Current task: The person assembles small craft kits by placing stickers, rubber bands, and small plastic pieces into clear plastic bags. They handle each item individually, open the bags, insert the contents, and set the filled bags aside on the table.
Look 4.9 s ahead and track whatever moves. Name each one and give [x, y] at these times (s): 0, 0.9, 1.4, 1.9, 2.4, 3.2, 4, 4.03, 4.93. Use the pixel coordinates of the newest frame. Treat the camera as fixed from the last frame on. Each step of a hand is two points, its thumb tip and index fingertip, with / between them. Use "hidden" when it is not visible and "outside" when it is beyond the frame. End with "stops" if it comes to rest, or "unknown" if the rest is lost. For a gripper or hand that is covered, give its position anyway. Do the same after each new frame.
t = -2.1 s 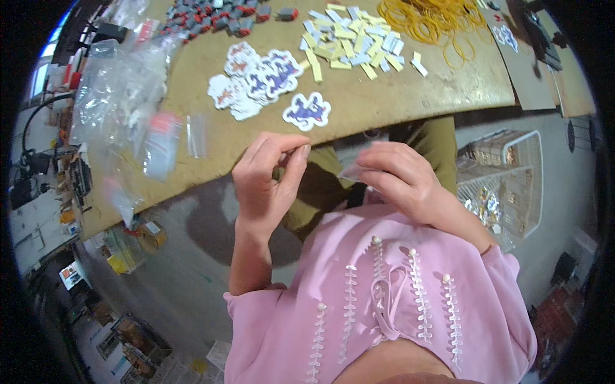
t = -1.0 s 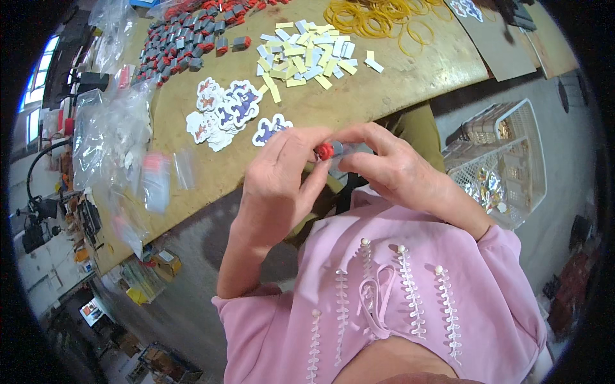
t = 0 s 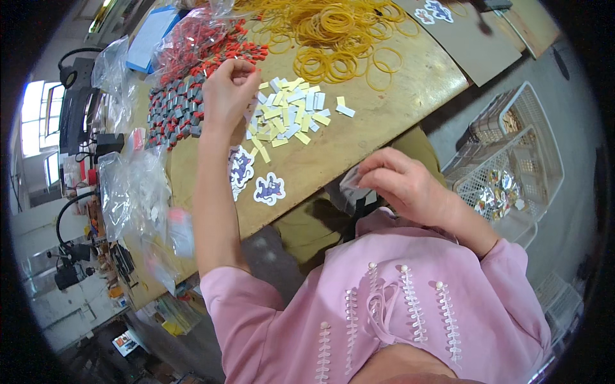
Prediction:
clear zip bag with sticker inside: [354, 182] [370, 171] [382, 146] [369, 180] [363, 195] [364, 180] [364, 179] [366, 178] [377, 173]
gray and red plastic block: hidden hidden hidden [366, 207] [360, 205] [350, 203] hidden hidden hidden
small red plastic piece: [257, 69] [335, 110] [390, 147] hidden hidden [375, 188] [374, 181] [374, 182] hidden
left hand: [258, 75]/[252, 72] [316, 126]/[316, 120] [347, 169]/[342, 150] [361, 187]/[371, 173] [355, 201]/[344, 180] [364, 204]/[356, 183] [340, 202]/[333, 184] [332, 199]/[327, 185] [348, 109]/[339, 100]
right hand: [373, 192]/[364, 184] [390, 176]/[383, 170] [403, 139]/[396, 135] [387, 158]/[381, 155] [396, 215]/[387, 207] [387, 178]/[390, 169] [392, 181]/[381, 174] [392, 183]/[381, 177] [397, 187]/[387, 180]

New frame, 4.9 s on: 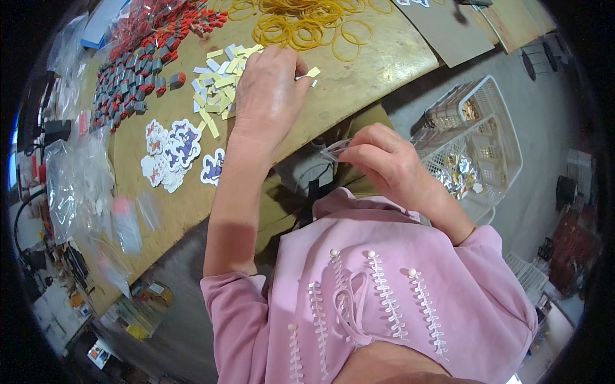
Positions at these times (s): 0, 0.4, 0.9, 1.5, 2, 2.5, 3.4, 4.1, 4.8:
clear zip bag with sticker inside: [337, 150] [339, 139] [342, 144] [329, 149] [332, 154] [331, 154] [324, 162] [322, 169] [321, 166]
small bunch of yellow rubber bands: hidden hidden hidden hidden hidden [269, 33] [304, 132] [299, 148] [304, 148]
left hand: [307, 81]/[297, 72] [308, 80]/[300, 73] [328, 150]/[329, 137] [290, 108]/[290, 102] [270, 31]/[275, 16] [266, 25]/[261, 18] [276, 119]/[282, 98] [277, 153]/[294, 136] [279, 153]/[295, 149]
right hand: [360, 165]/[349, 157] [362, 155]/[354, 146] [348, 166]/[343, 153] [351, 167]/[343, 155] [349, 188]/[348, 159] [355, 166]/[348, 156] [348, 177]/[341, 167] [339, 179]/[327, 174] [336, 178]/[326, 173]

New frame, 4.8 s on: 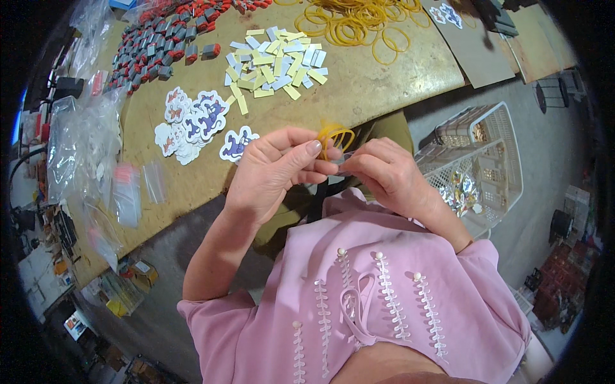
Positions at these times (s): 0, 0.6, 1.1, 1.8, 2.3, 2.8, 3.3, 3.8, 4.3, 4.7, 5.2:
clear zip bag with sticker inside: [343, 160] [343, 159] [315, 149] [308, 155] [296, 173] [294, 176] [293, 160] [300, 159] [298, 164] stops
small bunch of yellow rubber bands: [333, 139] [327, 139] [291, 130] [307, 152] [290, 175] [293, 172] [293, 151] [297, 154] [300, 157] [298, 163] [296, 170]
left hand: [309, 140]/[323, 139] [308, 141]/[322, 139] [271, 132]/[274, 118] [286, 179]/[285, 168] [278, 208]/[276, 183] [283, 201]/[280, 168] [283, 165]/[277, 151] [285, 158]/[284, 151] [288, 161]/[285, 157] [291, 157]/[290, 155] [277, 162]/[272, 160]
right hand: [355, 174]/[348, 168] [357, 173]/[349, 167] [348, 167]/[331, 159] [321, 179]/[299, 172] [318, 192]/[294, 192] [317, 179]/[296, 183] [315, 158]/[300, 153] [315, 167]/[308, 158] [313, 162]/[308, 152] [312, 171]/[306, 164] [315, 159]/[309, 149]

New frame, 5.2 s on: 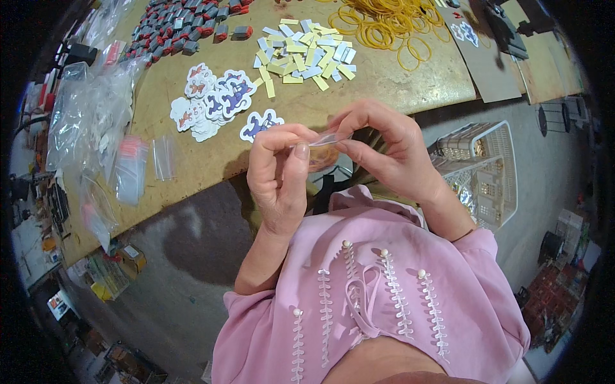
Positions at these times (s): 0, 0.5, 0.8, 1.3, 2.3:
clear zip bag with sticker inside: [323, 150] [322, 147] [324, 164] [401, 157] hidden
small bunch of yellow rubber bands: [322, 156] [330, 149] [337, 165] hidden hidden
left hand: [304, 146]/[300, 143] [314, 152]/[312, 142] [317, 160]/[313, 159] [307, 171]/[304, 172] [132, 174]/[137, 171]
right hand: [340, 147]/[337, 137] [345, 136]/[342, 134] [344, 150]/[339, 145] [415, 119]/[411, 118] [350, 173]/[349, 175]

